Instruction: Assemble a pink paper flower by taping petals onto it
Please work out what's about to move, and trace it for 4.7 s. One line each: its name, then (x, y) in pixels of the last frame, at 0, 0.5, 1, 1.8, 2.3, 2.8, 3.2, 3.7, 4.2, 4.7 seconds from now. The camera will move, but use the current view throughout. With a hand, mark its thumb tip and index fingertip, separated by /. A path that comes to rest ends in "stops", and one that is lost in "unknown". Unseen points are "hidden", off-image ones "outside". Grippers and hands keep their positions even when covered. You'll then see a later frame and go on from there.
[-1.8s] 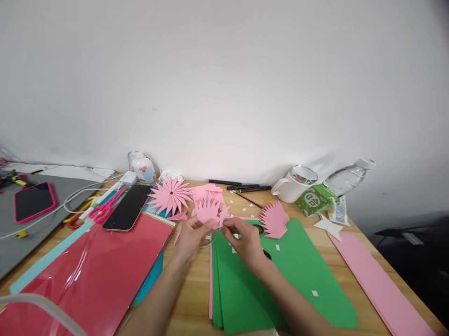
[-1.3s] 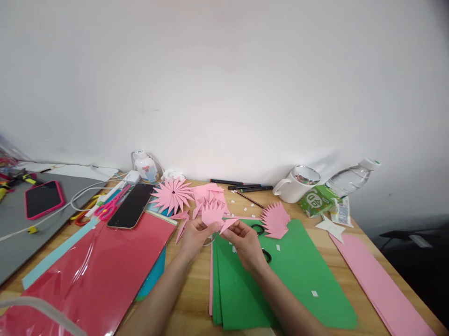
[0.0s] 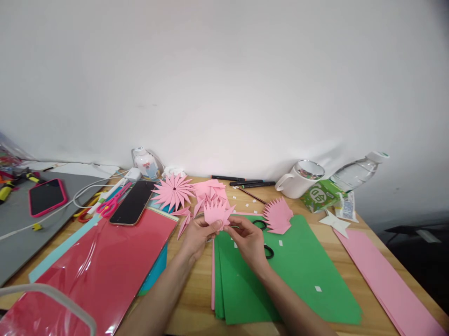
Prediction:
partly assembled pink paper flower: (216, 214) (216, 213) (217, 213) (219, 215) (219, 216) (218, 215) (218, 215) (217, 214) (224, 221) (225, 227)
folded pink paper petal: (229, 214) (230, 213) (231, 213) (232, 215) (232, 215) (231, 214) (231, 214) (229, 214) (239, 217) (238, 232)
left hand: (224, 223)/(221, 223) (225, 223)/(222, 224) (225, 222)/(222, 223) (227, 225)/(223, 228) (229, 227)/(225, 227) (228, 225)/(223, 227) (226, 225)/(223, 228) (226, 222)/(223, 226) (237, 233)/(228, 235) (231, 241)/(226, 246)
right hand: (225, 228)/(226, 220) (224, 228)/(227, 222) (227, 225)/(229, 220) (227, 225)/(226, 219) (228, 225)/(225, 220) (224, 228)/(225, 221) (224, 229)/(225, 222) (223, 228)/(223, 226) (235, 217)/(237, 222) (236, 223)/(233, 219)

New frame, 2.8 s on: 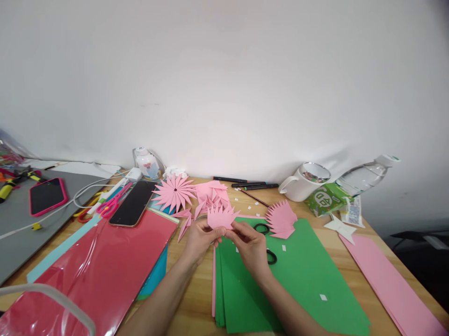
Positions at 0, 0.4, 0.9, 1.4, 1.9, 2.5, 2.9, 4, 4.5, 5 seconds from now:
partly assembled pink paper flower: (220, 218) (220, 218) (219, 216) (226, 225) (227, 231) (228, 233) (228, 232) (225, 221) (224, 227) (225, 220)
folded pink paper petal: (233, 217) (233, 217) (231, 217) (242, 220) (241, 237) (242, 240) (242, 239) (239, 223) stops
left hand: (230, 229)/(225, 231) (229, 228)/(225, 231) (229, 225)/(225, 229) (239, 237)/(230, 239) (233, 246)/(228, 250) (235, 248)/(227, 255) (237, 247)/(229, 249) (237, 234)/(229, 233) (234, 239)/(229, 242) (236, 234)/(226, 236)
right hand: (226, 232)/(227, 224) (226, 233)/(227, 225) (225, 232)/(225, 229) (238, 220)/(239, 226) (239, 227)/(235, 222) (238, 231)/(237, 229) (239, 228)/(237, 223) (230, 228)/(234, 229) (231, 228)/(236, 230) (228, 230)/(234, 233)

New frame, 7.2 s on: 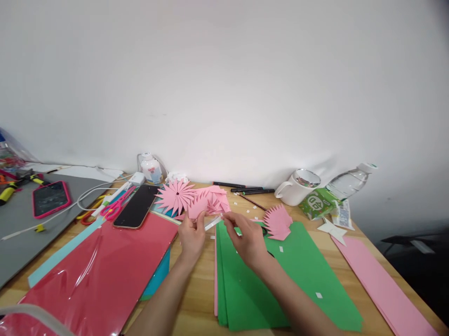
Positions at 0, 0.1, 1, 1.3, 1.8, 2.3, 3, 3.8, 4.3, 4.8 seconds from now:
partly assembled pink paper flower: (197, 207) (196, 207) (199, 207) (206, 208) (210, 209) stops
thin roll of tape: (211, 225) (212, 224) (211, 225) (207, 240) stops
small white tape piece: hidden hidden hidden hidden hidden hidden (242, 237) (224, 182) stops
left hand: (204, 212)/(202, 212) (203, 213)/(201, 212) (204, 213)/(200, 211) (212, 215)/(212, 214) (218, 215)/(218, 222) (218, 216)/(218, 222) (222, 217)/(224, 226) (221, 218)/(218, 220) (222, 221)/(219, 227) (218, 222)/(219, 225)
right hand: (226, 221)/(220, 218) (235, 220)/(225, 216) (250, 245)/(244, 246) (237, 243)/(236, 244) (237, 243)/(233, 242) (239, 243)/(235, 247) (243, 236)/(245, 244) (219, 207)/(225, 184) (219, 212)/(221, 185) (218, 216)/(219, 188)

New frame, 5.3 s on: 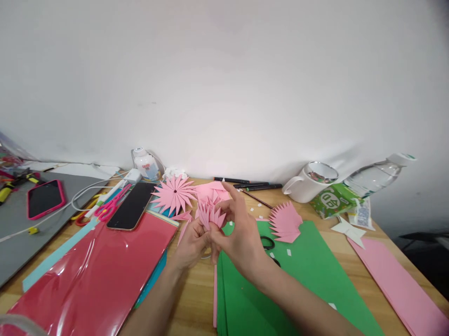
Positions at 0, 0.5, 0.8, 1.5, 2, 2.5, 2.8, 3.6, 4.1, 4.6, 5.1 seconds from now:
partly assembled pink paper flower: (210, 216) (200, 208) (197, 207) (193, 205) (193, 204) (194, 205) (197, 207) (192, 202) (197, 206) (205, 209) (207, 210)
small white tape piece: (223, 180) (225, 198) (220, 207) (215, 214) hidden hidden hidden hidden hidden (213, 212) (212, 212)
left hand: (216, 233)/(220, 234) (209, 220)/(210, 226) (202, 221)/(205, 227) (202, 214)/(203, 216) (203, 214)/(204, 217) (205, 216)/(206, 220) (208, 217)/(209, 221) (200, 211)/(199, 217) (202, 212)/(204, 215) (217, 218)/(213, 211) (219, 220)/(211, 210)
right hand: (217, 224)/(221, 185) (228, 200)/(227, 203) (221, 211)/(223, 210) (222, 219)/(217, 216) (223, 214)/(217, 216) (224, 213)/(221, 218) (222, 213)/(220, 218) (218, 216)/(210, 217) (221, 210)/(217, 215) (216, 211)/(216, 217) (216, 212)/(215, 217)

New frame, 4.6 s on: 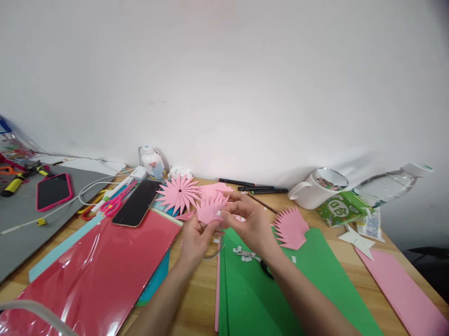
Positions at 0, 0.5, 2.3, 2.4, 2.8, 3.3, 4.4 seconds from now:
partly assembled pink paper flower: (210, 209) (213, 210) (210, 213) (210, 213) (210, 213) (210, 213) (230, 243)
left hand: (223, 219)/(218, 212) (224, 222)/(217, 211) (219, 226)/(211, 206) (221, 225)/(211, 206) (223, 223)/(220, 216) (221, 223)/(217, 217) (225, 251)/(225, 259)
right hand: (223, 212)/(222, 218) (222, 213)/(220, 218) (222, 214)/(218, 220) (223, 213)/(219, 220) (222, 213)/(219, 222) (218, 217)/(215, 223) (238, 231)/(245, 243)

